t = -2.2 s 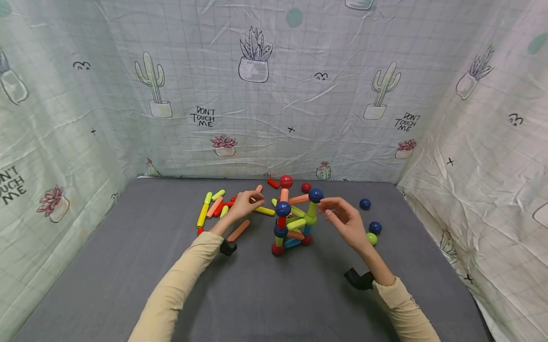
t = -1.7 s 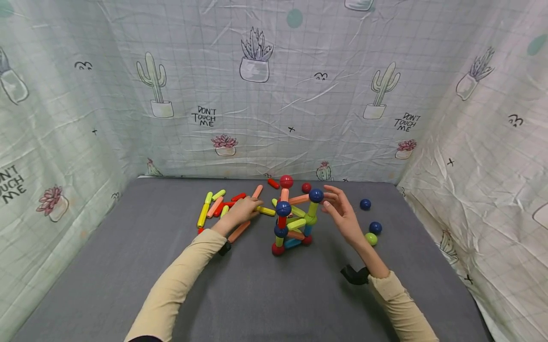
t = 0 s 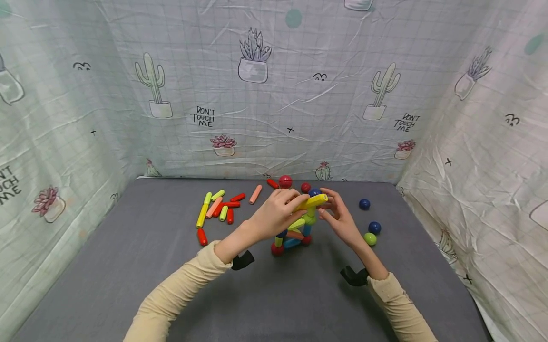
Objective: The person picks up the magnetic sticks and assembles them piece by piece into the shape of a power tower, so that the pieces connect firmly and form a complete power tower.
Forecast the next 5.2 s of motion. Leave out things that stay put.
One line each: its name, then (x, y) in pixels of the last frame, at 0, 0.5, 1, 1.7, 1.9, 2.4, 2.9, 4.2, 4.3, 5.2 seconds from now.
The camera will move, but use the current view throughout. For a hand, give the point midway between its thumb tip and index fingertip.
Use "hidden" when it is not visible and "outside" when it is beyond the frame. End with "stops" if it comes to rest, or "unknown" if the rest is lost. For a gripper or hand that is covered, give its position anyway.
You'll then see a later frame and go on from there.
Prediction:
long yellow stick: (313, 201) (309, 213) (305, 218) (297, 213) stops
long red stick: (230, 216) (230, 216) (230, 216) (230, 216) (230, 216) (230, 216) hidden hidden hidden (290, 198)
left hand: (306, 207) (301, 214) (297, 218) (278, 229) (279, 231) (272, 225) (244, 212) (232, 205) (236, 199) (294, 201)
right hand: (318, 200) (320, 198) (320, 199) (311, 209) (311, 210) (311, 218) (315, 213) (316, 205) stops

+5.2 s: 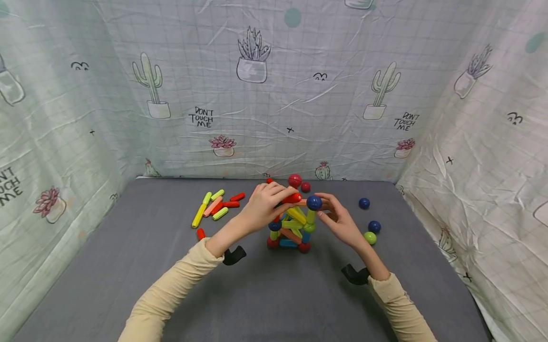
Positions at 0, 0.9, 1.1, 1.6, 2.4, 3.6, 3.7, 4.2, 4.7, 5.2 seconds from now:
magnetic stick and ball tower: (292, 221) (292, 221) (292, 221) (290, 220) (288, 213) stops
long yellow stick: (295, 215) (295, 215) (295, 215) (290, 213) (281, 196) (280, 192) (280, 192) hidden hidden hidden
long red stick: (290, 199) (295, 201) (295, 201) (292, 200) (280, 186) stops
long lime green stick: (220, 214) (220, 214) (220, 214) (220, 214) (220, 214) (222, 211) (227, 203) (274, 181) (287, 192) (293, 193)
left hand: (294, 202) (293, 198) (275, 204) (271, 217) (271, 198) (225, 212) (230, 205) (275, 184) (289, 195) (294, 196)
right hand: (315, 204) (316, 206) (313, 214) (310, 224) (283, 228) (314, 194) stops

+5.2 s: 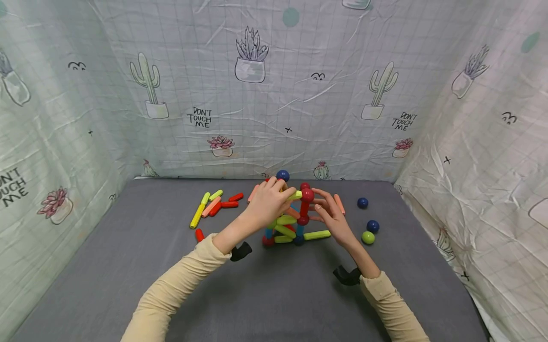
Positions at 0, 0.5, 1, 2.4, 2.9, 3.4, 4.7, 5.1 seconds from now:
long red stick: (278, 185) (278, 185) (278, 185) (290, 185) stops
long lime green stick: (293, 195) (292, 195) (289, 196) (275, 188) stops
long red stick: (215, 209) (215, 209) (215, 209) (215, 209) hidden hidden (287, 192) (291, 194)
left hand: (294, 198) (293, 196) (269, 209) (268, 198) (229, 198) (215, 210) (291, 195) (293, 196)
right hand: (313, 197) (313, 196) (309, 204) (278, 226) (316, 198) (309, 194) stops

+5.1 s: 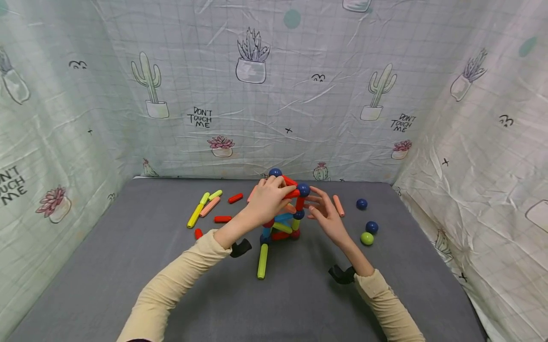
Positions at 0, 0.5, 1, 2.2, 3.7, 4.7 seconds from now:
short red stick: (223, 219) (223, 219) (223, 219) (223, 219) (280, 155) (283, 161)
left hand: (293, 196) (291, 194) (279, 192) (218, 218) (280, 154) (236, 211)
right hand: (308, 197) (307, 197) (301, 202) (303, 210) stops

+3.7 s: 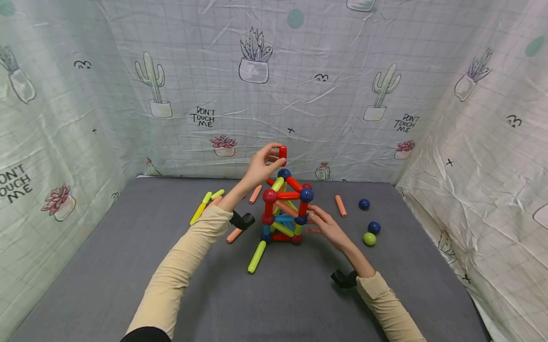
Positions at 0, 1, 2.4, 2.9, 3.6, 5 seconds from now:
short red stick: (202, 235) (202, 235) (217, 228) (263, 178) (310, 179) (308, 181)
left hand: (282, 154) (238, 211) (217, 231) (266, 180) (310, 180) (235, 191)

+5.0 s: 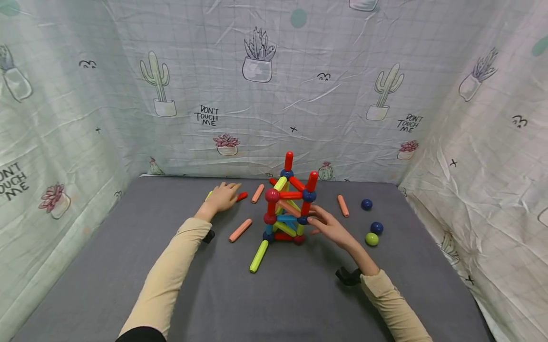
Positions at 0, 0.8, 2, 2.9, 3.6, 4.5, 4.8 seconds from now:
short red stick: (241, 197) hidden (272, 180) (273, 181) (273, 181) (279, 183) (279, 184)
left hand: (237, 191) (241, 202) (273, 177) (268, 218) (263, 231) (273, 220) (274, 219)
right hand: (304, 212) (304, 213) (304, 213) (304, 212) (304, 215) (322, 207) (342, 194)

